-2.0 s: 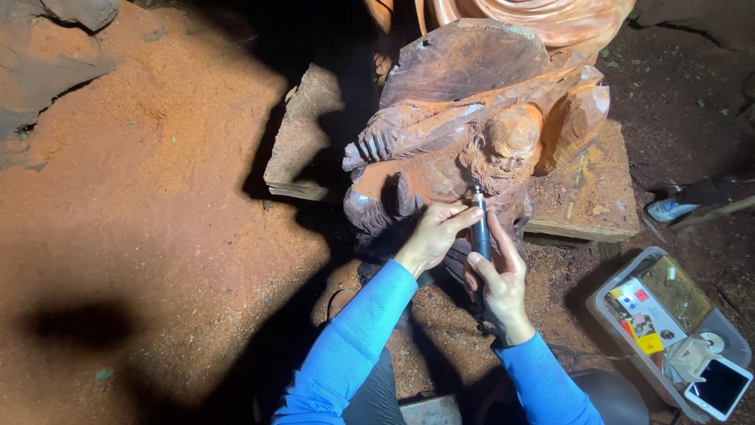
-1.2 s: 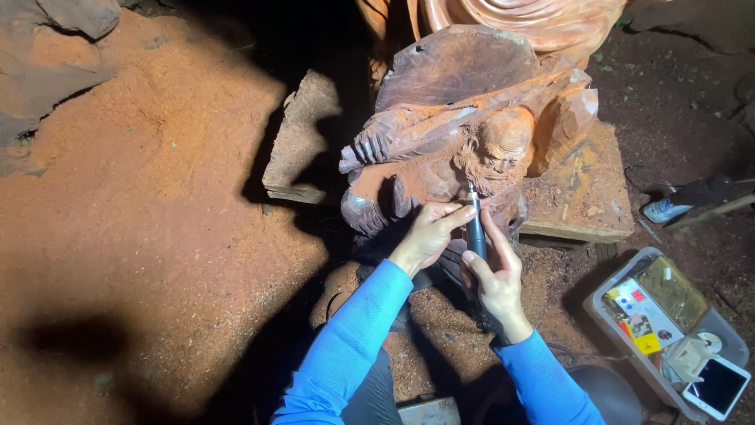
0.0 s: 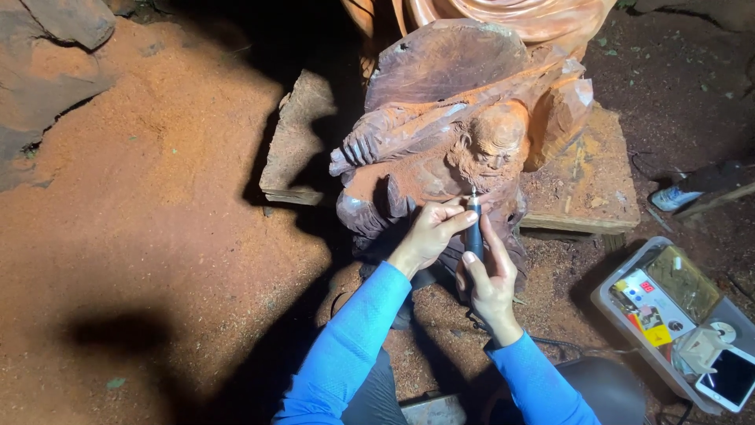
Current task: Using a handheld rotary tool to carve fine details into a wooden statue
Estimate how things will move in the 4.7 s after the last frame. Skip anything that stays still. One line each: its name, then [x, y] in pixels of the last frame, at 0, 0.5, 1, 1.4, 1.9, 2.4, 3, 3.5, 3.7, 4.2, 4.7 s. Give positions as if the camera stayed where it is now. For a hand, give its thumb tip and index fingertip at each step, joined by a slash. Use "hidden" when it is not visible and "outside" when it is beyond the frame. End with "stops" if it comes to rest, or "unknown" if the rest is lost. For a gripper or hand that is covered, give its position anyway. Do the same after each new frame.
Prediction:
black handheld rotary carving tool: [473, 236] [476, 237] [482, 236] [480, 236] [489, 250] [486, 249] [496, 237] [495, 240] [498, 244] [498, 240] [506, 238]
left hand: [483, 211]/[477, 230] [486, 214]/[485, 230] [492, 214]/[490, 230] [491, 214]/[490, 230] [493, 226]/[486, 239] [485, 225]/[487, 230] [498, 216]/[495, 230] [505, 221]/[503, 232] [505, 226]/[502, 235] [499, 221]/[498, 230] [503, 214]/[508, 219]
right hand: [470, 257]/[485, 224] [474, 257]/[487, 224] [480, 257]/[489, 220] [478, 254]/[489, 218] [482, 270]/[498, 229] [483, 271]/[496, 224] [495, 254]/[498, 218] [493, 257]/[501, 222] [495, 261]/[502, 225] [495, 258]/[501, 221] [501, 256]/[504, 221]

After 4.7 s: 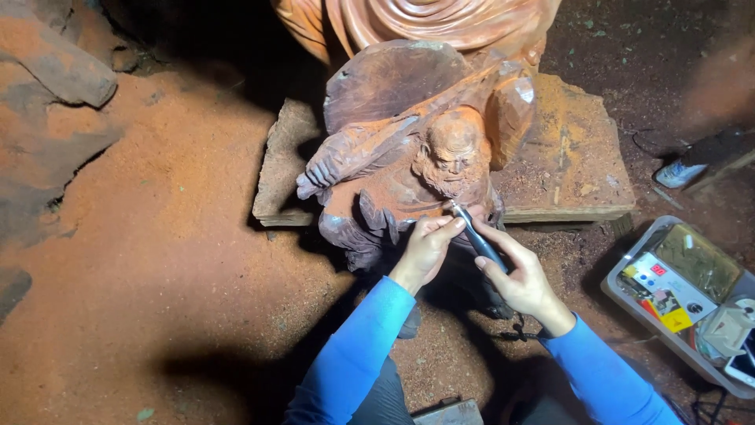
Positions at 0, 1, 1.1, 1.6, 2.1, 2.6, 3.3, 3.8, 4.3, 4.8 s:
black handheld rotary carving tool: [479, 241] [485, 247] [486, 248] [490, 247] [493, 246] [500, 245] [502, 245] [511, 242] [505, 238] [503, 237]
left hand: [472, 218]/[478, 222] [474, 223]/[481, 223] [475, 223]/[482, 223] [477, 222]/[486, 214] [478, 221]/[485, 213] [480, 222]/[489, 213] [482, 218]/[490, 210] [489, 223]/[495, 212] [487, 218]/[494, 206] [485, 215]/[491, 203]
right hand: [479, 259]/[477, 224] [479, 259]/[479, 228] [480, 260]/[480, 228] [485, 258]/[484, 226] [486, 257]/[487, 224] [495, 257]/[492, 226] [493, 253]/[491, 224] [509, 256]/[502, 227] [501, 252]/[496, 222] [500, 249]/[497, 217]

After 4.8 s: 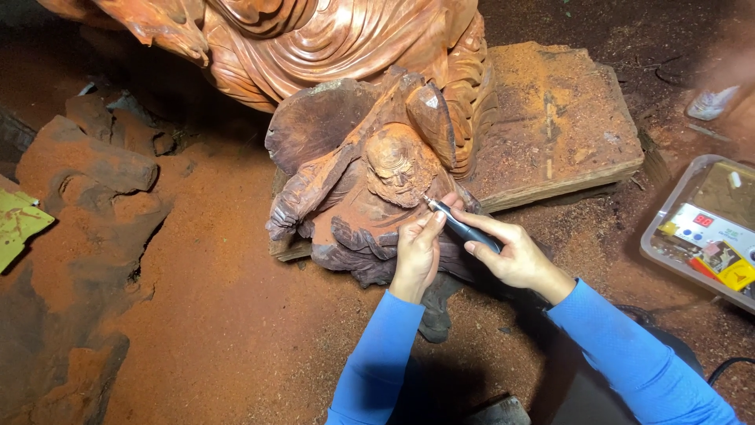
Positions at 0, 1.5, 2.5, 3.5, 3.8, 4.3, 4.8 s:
black handheld rotary carving tool: [468, 231] [475, 228] [470, 223] [448, 233] [445, 231] [428, 255] [421, 244]
left hand: [445, 213]/[452, 200] [450, 212]/[457, 200] [447, 204]/[456, 196] [434, 213]/[441, 204] [433, 211]/[440, 206] [417, 224]/[423, 228] [412, 213]/[415, 219]
right hand: [467, 244]/[455, 214] [474, 242]/[460, 212] [468, 237]/[455, 204] [451, 252]/[443, 214] [453, 255]/[444, 215] [422, 283]/[418, 227] [415, 270]/[412, 218]

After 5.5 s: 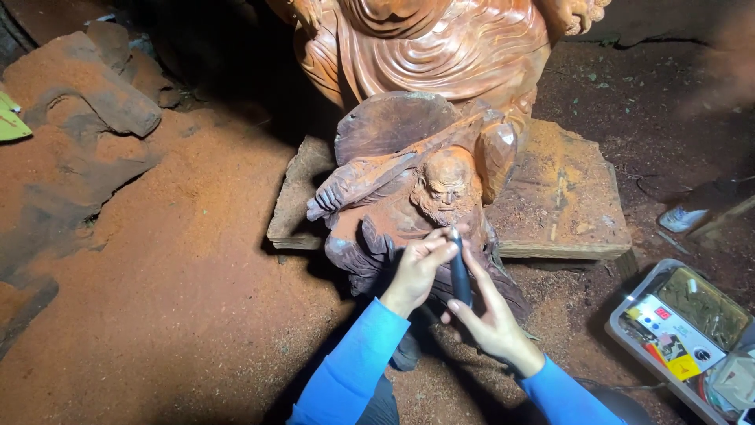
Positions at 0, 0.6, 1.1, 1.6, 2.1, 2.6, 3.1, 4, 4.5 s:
black handheld rotary carving tool: [459, 275] [446, 254] [446, 254] [444, 253] [445, 255] [452, 258] [457, 258] [461, 258] [485, 280]
left hand: [456, 247]/[468, 244] [442, 226]/[460, 229] [442, 224]/[461, 227] [441, 221]/[461, 226] [442, 224]/[460, 227] [448, 229]/[463, 229] [453, 229]/[466, 230] [462, 224]/[473, 233] [491, 257]/[488, 272]
right hand: [450, 305]/[466, 248] [433, 287]/[453, 231] [431, 285]/[455, 230] [429, 283]/[455, 230] [432, 284]/[456, 230] [442, 283]/[458, 236] [448, 281]/[463, 237] [451, 280]/[464, 236] [477, 297]/[491, 262]

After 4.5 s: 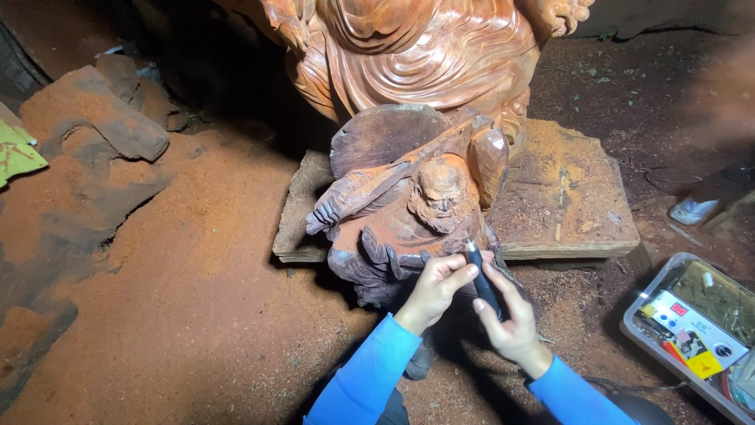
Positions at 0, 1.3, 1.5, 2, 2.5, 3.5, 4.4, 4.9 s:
black handheld rotary carving tool: [483, 283] [476, 249] [478, 249] [478, 250] [440, 262] [435, 257] [448, 260] [471, 251]
left hand: [485, 260]/[482, 276] [470, 228]/[482, 233] [473, 228]/[484, 233] [479, 229]/[488, 234] [435, 236]/[444, 245] [437, 231]/[441, 241] [449, 238]/[452, 249] [471, 231]/[472, 249]
right hand: [478, 301]/[489, 265] [471, 265]/[475, 231] [472, 263]/[478, 229] [473, 266]/[482, 231] [436, 286]/[446, 238] [436, 280]/[449, 233] [446, 287]/[465, 241] [471, 271]/[477, 235]

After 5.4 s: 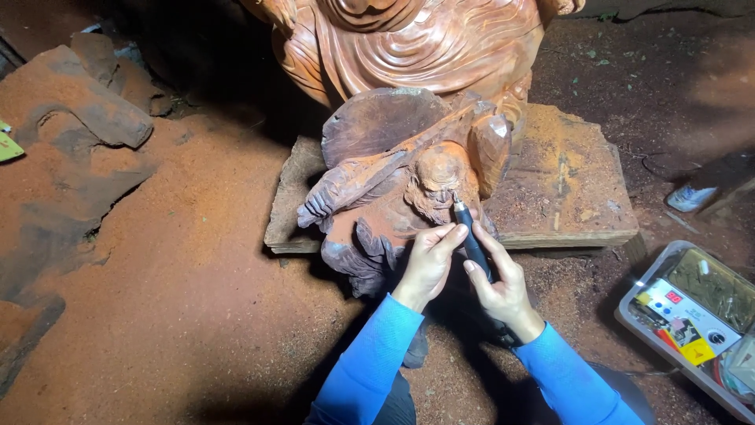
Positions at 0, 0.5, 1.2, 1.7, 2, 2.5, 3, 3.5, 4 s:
black handheld rotary carving tool: [473, 244] [473, 245] [440, 258] [444, 266] [462, 275] [450, 234] [445, 232] [450, 229] [462, 222]
left hand: [473, 222]/[477, 233] [474, 222]/[478, 230] [433, 235]/[440, 242] [439, 246]/[455, 247] [456, 260]/[467, 266] [452, 213]/[462, 230] [446, 210]/[457, 226] [451, 209]/[462, 222] [460, 210]/[469, 221]
right hand: [470, 262]/[477, 225] [470, 261]/[476, 226] [440, 281]/[447, 238] [441, 289]/[453, 249] [459, 295]/[470, 256] [448, 256]/[458, 212] [444, 253]/[451, 210] [447, 251]/[457, 208] [458, 248]/[472, 205]

